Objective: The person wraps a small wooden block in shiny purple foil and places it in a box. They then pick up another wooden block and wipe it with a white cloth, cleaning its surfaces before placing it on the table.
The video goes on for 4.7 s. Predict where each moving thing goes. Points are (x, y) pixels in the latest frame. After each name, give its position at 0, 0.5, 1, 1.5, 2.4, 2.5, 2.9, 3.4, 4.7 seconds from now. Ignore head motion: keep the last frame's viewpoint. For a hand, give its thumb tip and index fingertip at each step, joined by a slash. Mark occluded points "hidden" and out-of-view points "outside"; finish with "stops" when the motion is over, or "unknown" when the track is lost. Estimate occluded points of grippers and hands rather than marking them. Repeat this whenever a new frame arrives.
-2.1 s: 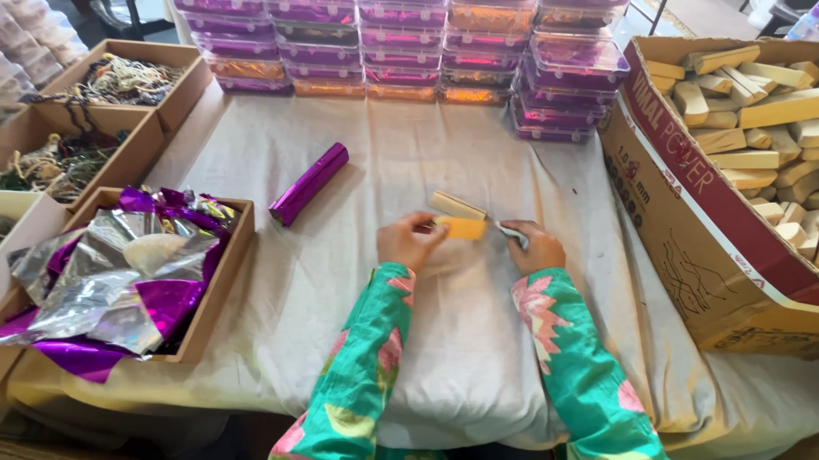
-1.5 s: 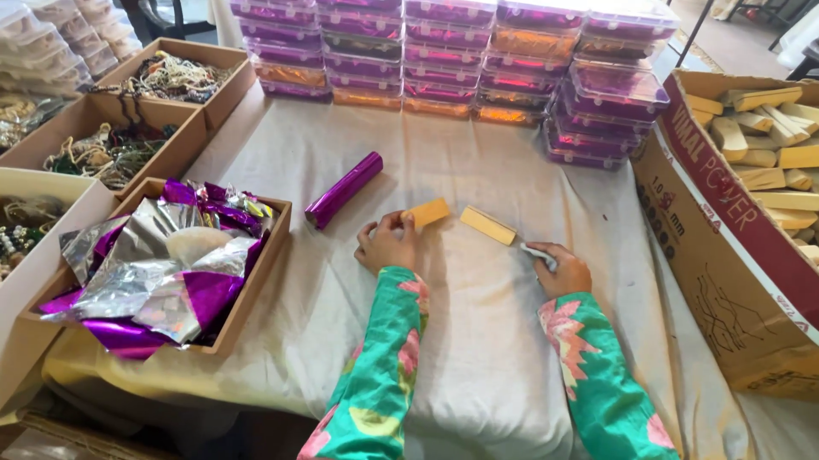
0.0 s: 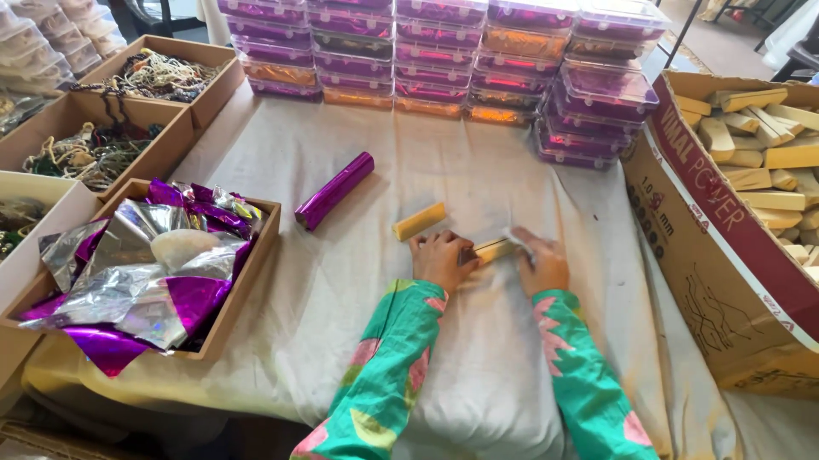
small white cloth: (517, 239) (512, 241) (503, 244) (492, 242) (508, 243) (509, 242) (507, 241) (512, 241) (482, 249)
right hand: (522, 248)/(518, 228) (519, 254)/(509, 234) (509, 260)/(497, 241) (505, 268)/(489, 245) (514, 262)/(498, 239) (519, 260)/(504, 237) (511, 260)/(495, 237) (518, 259)/(502, 236) (498, 271)/(483, 249)

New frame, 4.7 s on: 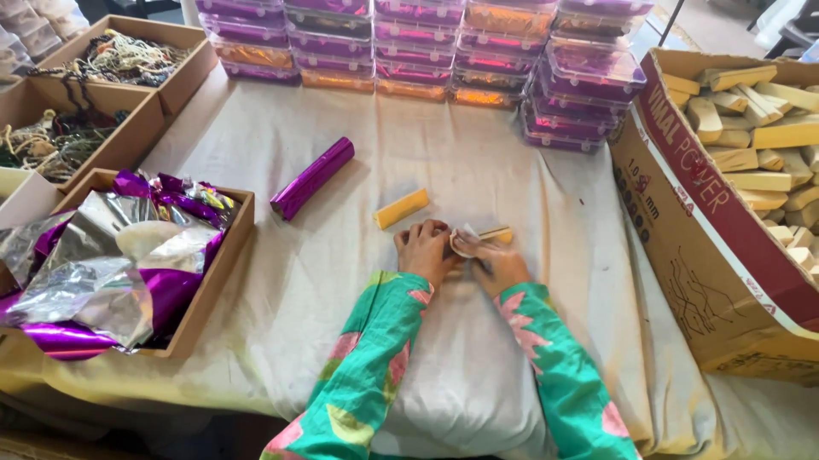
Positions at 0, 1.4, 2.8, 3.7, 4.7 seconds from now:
small white cloth: (463, 239) (482, 229) (499, 228) (506, 228) (499, 228)
left hand: (460, 258)/(454, 236) (463, 249)/(454, 217) stops
right hand: (481, 260)/(465, 238) (497, 248)/(482, 225) (507, 249)/(493, 222) (509, 245)/(500, 220) (503, 248)/(490, 221)

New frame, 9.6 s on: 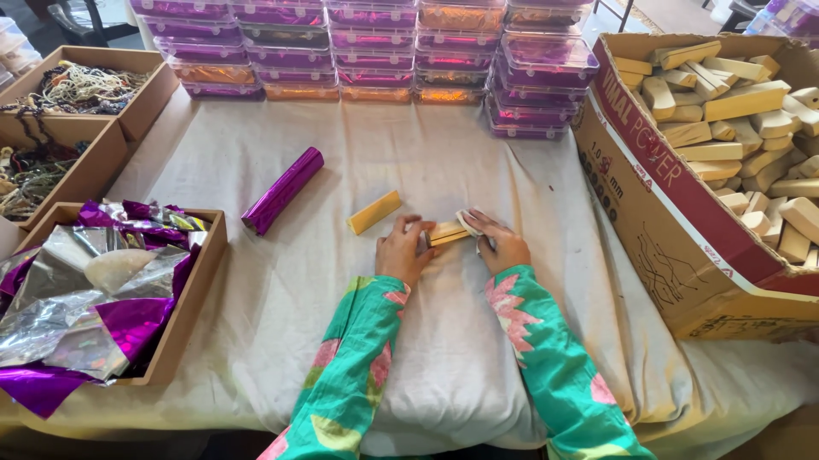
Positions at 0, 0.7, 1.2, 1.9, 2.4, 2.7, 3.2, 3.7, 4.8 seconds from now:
small white cloth: (468, 221) (453, 230) (457, 228) (467, 225) (476, 222) (440, 235) (442, 237) (463, 227) (469, 221)
left hand: (437, 251)/(431, 225) (439, 243)/(426, 239) (436, 234)/(427, 243) (443, 253)/(435, 239) (437, 253)/(437, 235) (435, 254)/(430, 241) (436, 253)/(431, 238) stops
right hand: (481, 237)/(466, 213) (470, 248)/(451, 224) (457, 244)/(454, 218) (474, 244)/(461, 227) (481, 237)/(471, 220) (454, 252)/(441, 236) (458, 251)/(441, 234) (469, 244)/(454, 226) (479, 237)/(466, 214)

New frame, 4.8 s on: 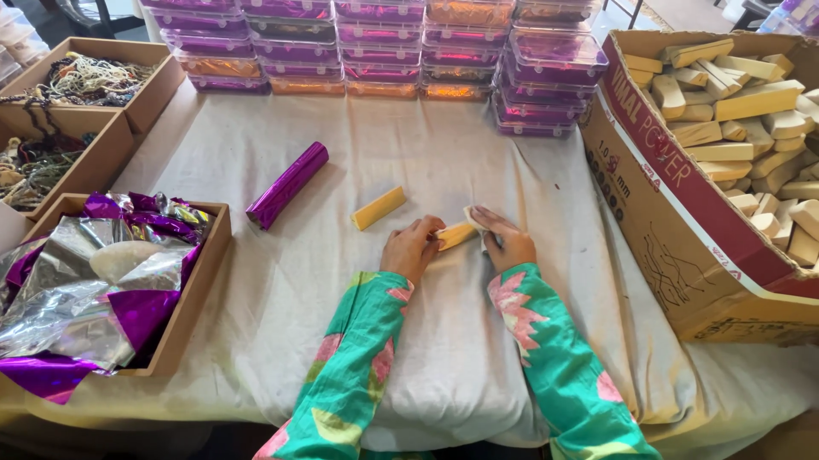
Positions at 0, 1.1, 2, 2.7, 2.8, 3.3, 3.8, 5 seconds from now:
small pale grooved wooden block: (457, 234) (454, 235) (459, 230) (474, 233) (473, 234) (472, 228) (479, 231) (474, 221)
small white cloth: (476, 218) (473, 223) (451, 231) (509, 212) (513, 213) (503, 209) (504, 210) (493, 209)
left hand: (444, 242)/(440, 229) (449, 256)/(437, 217) (447, 254)/(433, 226) (455, 241)/(456, 235) (453, 240)/(456, 237) (448, 236)/(452, 231) (460, 248)/(461, 234) (455, 239)/(447, 215)
right hand: (486, 234)/(473, 211) (481, 242)/(468, 224) (468, 250)/(449, 231) (498, 217)/(504, 200) (499, 217)/(507, 206) (502, 213)/(502, 205) (504, 211)/(505, 204) (477, 222)/(486, 206)

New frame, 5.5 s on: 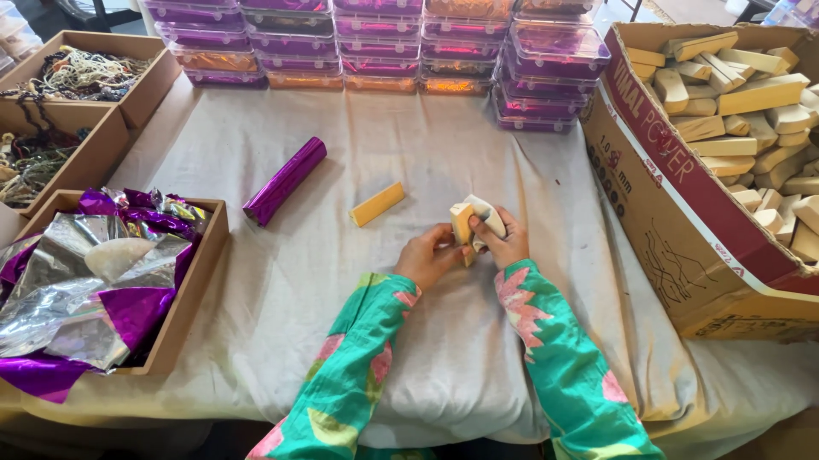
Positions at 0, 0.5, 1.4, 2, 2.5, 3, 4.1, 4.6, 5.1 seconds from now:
small white cloth: (485, 213) (487, 213) (493, 210) (510, 211) (505, 208) (452, 234) (453, 226) (470, 221) (474, 219)
left hand: (463, 249)/(458, 229) (455, 234)/(454, 226) (465, 243)/(450, 218) (453, 240)/(448, 216) (460, 239)/(442, 201) (447, 244)/(436, 212) (446, 239)/(436, 215) (445, 238)/(432, 209) (441, 231)/(431, 208)
right hand: (476, 216)/(478, 210) (478, 219)/(480, 212) (483, 213)/(483, 207) (499, 210)/(505, 208) (497, 208)/(497, 208) (457, 237)/(457, 218) (473, 239)/(453, 220) (481, 236)/(466, 220) (485, 233)/(470, 216)

